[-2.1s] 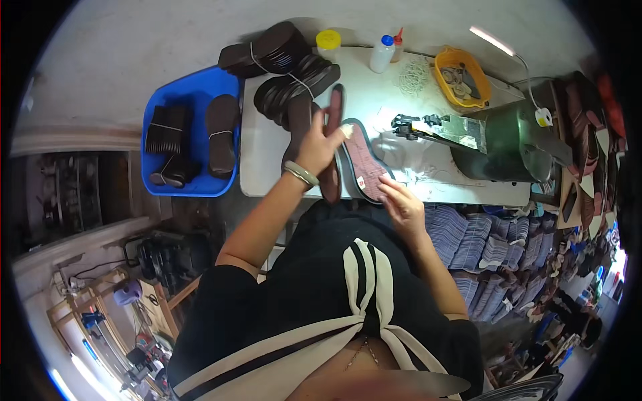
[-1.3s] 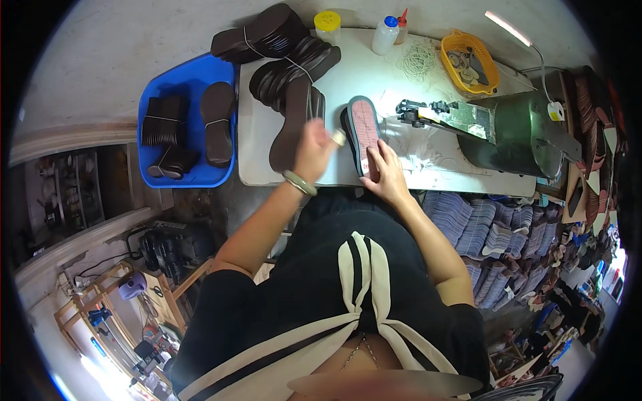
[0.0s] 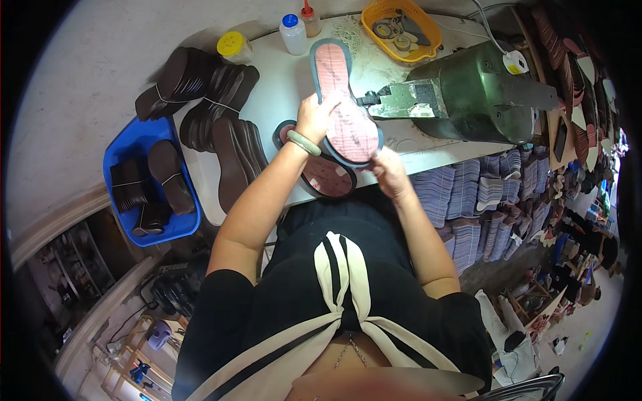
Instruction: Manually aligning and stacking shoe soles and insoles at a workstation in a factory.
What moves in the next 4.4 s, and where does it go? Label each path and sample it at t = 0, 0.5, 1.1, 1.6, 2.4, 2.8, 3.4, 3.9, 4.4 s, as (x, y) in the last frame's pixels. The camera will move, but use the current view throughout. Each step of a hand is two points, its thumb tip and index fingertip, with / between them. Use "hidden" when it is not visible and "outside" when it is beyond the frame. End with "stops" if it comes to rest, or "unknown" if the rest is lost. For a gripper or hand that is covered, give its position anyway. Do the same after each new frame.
brown insole with pink underside: (341, 104) (317, 97) (316, 132) (339, 149) (347, 117) (332, 92) (314, 119) (350, 171) (360, 137)
left hand: (340, 97)/(339, 97) (338, 103)/(342, 90) (331, 109)/(328, 95) (337, 109)/(324, 95) (323, 79)/(292, 82) (347, 104)/(355, 88) (342, 102)/(347, 93) (348, 112)/(339, 97) (346, 84)/(328, 75)
right hand: (370, 149)/(361, 146) (346, 126)/(338, 141) (357, 117)/(351, 134) (336, 186)/(323, 188) (369, 156)/(356, 168) (351, 124)/(337, 136) (357, 118)/(347, 132) (354, 194)/(347, 173) (377, 155)/(371, 141)

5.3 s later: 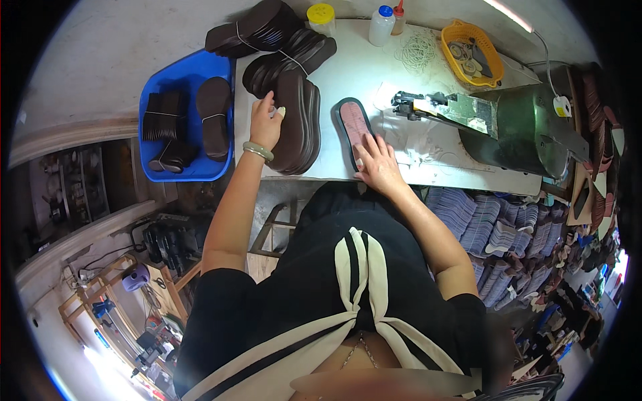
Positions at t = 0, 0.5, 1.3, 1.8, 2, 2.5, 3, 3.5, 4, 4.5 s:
brown insole with pink underside: (356, 133) (374, 126) (426, 94) (417, 84) (407, 77) (388, 98) (396, 124) (422, 125) (424, 108) (410, 78)
left hand: (282, 111)/(274, 94) (366, 143)/(374, 137) (411, 98)/(407, 92) (415, 98)/(418, 75) (413, 97)/(416, 90) (403, 95)/(403, 88) (404, 98)/(398, 85) (408, 94)/(390, 78) (402, 71)/(373, 57) (415, 93)/(421, 87)
right hand: (359, 172)/(359, 145) (371, 165)/(378, 133) (428, 125)/(434, 116) (408, 128)/(397, 138) (410, 116)/(400, 130) (422, 110)/(413, 125) (419, 125)/(406, 131) (406, 178)/(387, 168) (428, 150)/(410, 153) (415, 114)/(397, 119)

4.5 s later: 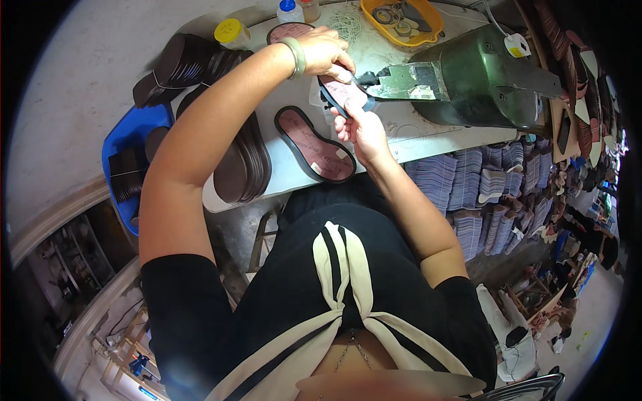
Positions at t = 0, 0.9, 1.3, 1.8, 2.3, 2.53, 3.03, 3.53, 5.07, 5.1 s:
brown insole with pink underside: (327, 70) (320, 142) (358, 134) (355, 107) (282, 124) (224, 155) (220, 167) stops
brown insole with pink underside: (314, 146) (314, 146) (314, 146) (314, 146) (314, 146) (314, 146) (291, 140) (301, 132) (304, 86) (302, 88)
left hand: (344, 80)/(349, 70) (340, 96)/(339, 75) (351, 92)/(332, 78) (344, 66)/(320, 48) (311, 98)/(293, 80) (229, 132)/(217, 118) (277, 154)/(262, 140) (315, 143)/(320, 133) (335, 87)/(341, 78) (334, 86)/(340, 77)
right hand: (349, 103)/(332, 114) (356, 100)/(346, 115) (373, 159)/(366, 143) (377, 130)/(372, 119) (309, 155)/(309, 130) (301, 180)/(291, 153) (320, 169)/(312, 142) (321, 153)/(318, 136) (351, 100)/(346, 118) (352, 100)/(346, 118)

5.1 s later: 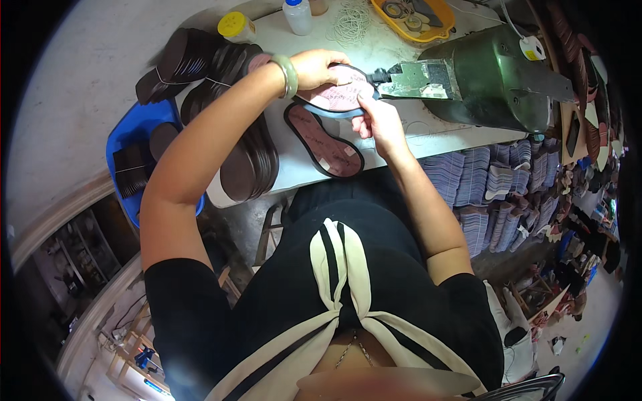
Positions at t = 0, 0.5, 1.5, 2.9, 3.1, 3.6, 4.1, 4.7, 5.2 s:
brown insole with pink underside: (311, 86) (327, 127) (361, 105) (310, 120) (328, 136) (372, 124) (364, 101) (274, 102) (228, 150)
left hand: (344, 82)/(350, 73) (345, 90)/(338, 74) (339, 63)/(311, 67) (345, 86)/(352, 70) (351, 91)/(347, 71) (358, 84)/(338, 65) (349, 60)/(326, 44) (297, 112)/(285, 100) (234, 140)/(201, 131)
right hand: (362, 96)/(356, 116) (368, 97)/(362, 111) (373, 158)/(358, 166) (370, 94)/(358, 106) (365, 111)/(352, 118) (392, 150)/(387, 137) (389, 125)/(385, 118) (304, 174)/(301, 144) (332, 166)/(321, 143)

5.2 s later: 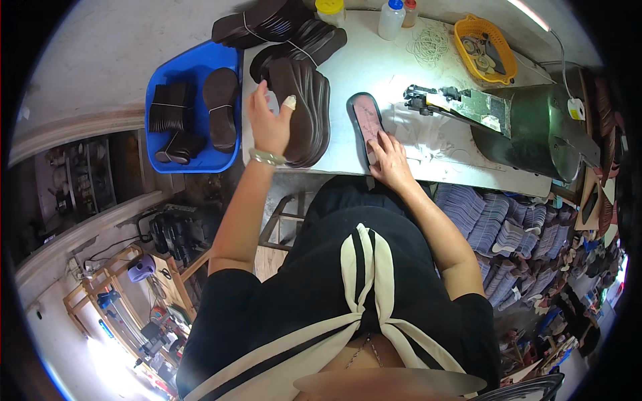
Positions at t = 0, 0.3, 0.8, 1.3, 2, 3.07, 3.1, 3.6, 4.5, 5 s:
brown insole with pink underside: (369, 130) (367, 121) (373, 130) (389, 129) (387, 118) (412, 89) (411, 87) (385, 85) (406, 128) (425, 117)
left hand: (297, 106)/(267, 86) (364, 136)/(343, 123) (371, 139)/(376, 133) (391, 143)/(398, 136) (392, 136)/(397, 130) (421, 68)/(415, 53) (423, 72)/(421, 54) (412, 86)/(415, 81) (418, 94)/(404, 77) (416, 81)/(388, 70)
right hand: (374, 165)/(373, 140) (372, 162)/(372, 133) (389, 142)/(390, 134) (411, 137)/(404, 135) (403, 138)/(406, 131) (416, 125)/(402, 129) (416, 123)/(402, 127) (427, 106)/(414, 120) (400, 152)/(385, 154) (427, 170)/(413, 168)

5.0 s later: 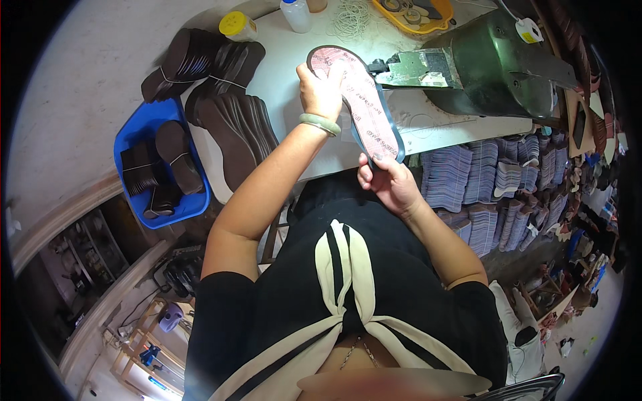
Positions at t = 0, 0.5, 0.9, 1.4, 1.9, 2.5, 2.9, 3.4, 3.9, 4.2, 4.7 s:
brown insole with pink underside: (362, 100) (354, 81) (330, 57) (309, 96) (360, 131) (367, 103) (363, 91) (337, 131) (330, 161) stops
left hand: (341, 66)/(311, 65) (334, 49)/(303, 34) (352, 67)/(359, 57) (347, 76)/(353, 63) (359, 85)/(348, 74) (352, 60)/(330, 45) (348, 50)/(326, 39) (331, 102)/(345, 99) (322, 133)/(328, 139) (319, 139)/(327, 140) (323, 150)/(324, 138)
right hand: (377, 157)/(362, 160) (376, 113)/(361, 127) (358, 88)/(342, 101) (365, 86)/(354, 103) (366, 160)/(364, 137) (391, 127)/(387, 115) (389, 120)/(385, 109) (371, 138)/(367, 124) (342, 142)/(341, 134) (346, 146)/(341, 140) (361, 139)/(357, 130)

